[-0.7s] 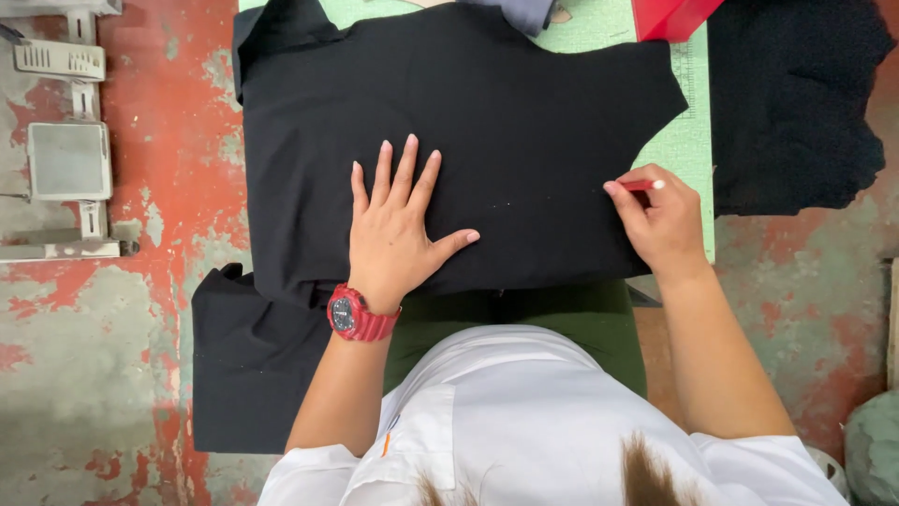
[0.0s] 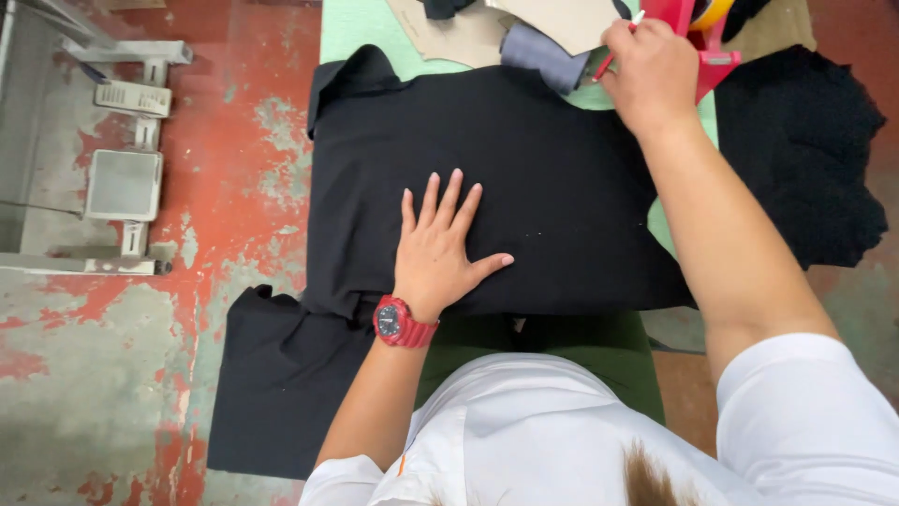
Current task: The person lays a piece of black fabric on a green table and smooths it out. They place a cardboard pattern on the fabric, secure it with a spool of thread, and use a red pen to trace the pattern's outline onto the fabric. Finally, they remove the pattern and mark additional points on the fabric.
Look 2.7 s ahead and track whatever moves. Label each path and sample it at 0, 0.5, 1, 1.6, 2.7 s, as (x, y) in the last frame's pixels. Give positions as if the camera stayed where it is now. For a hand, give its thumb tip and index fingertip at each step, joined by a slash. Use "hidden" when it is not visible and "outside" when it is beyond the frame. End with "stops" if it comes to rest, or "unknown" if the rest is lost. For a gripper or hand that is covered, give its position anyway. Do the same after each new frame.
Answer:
red pen: (615, 49) (750, 52) (730, 136) (721, 141) (721, 153)
beige cardboard pattern: (562, 18) (628, 30) (567, 144) (583, 143) (588, 173)
left hand: (511, 257)/(478, 185) (366, 158)/(416, 123) (495, 163)/(483, 108) (531, 184)/(514, 138) (531, 183)/(523, 140)
right hand: (620, 69)/(616, 44) (701, 53)/(700, 60) (702, 124)/(707, 111) (679, 135)/(711, 126) (694, 145)/(723, 150)

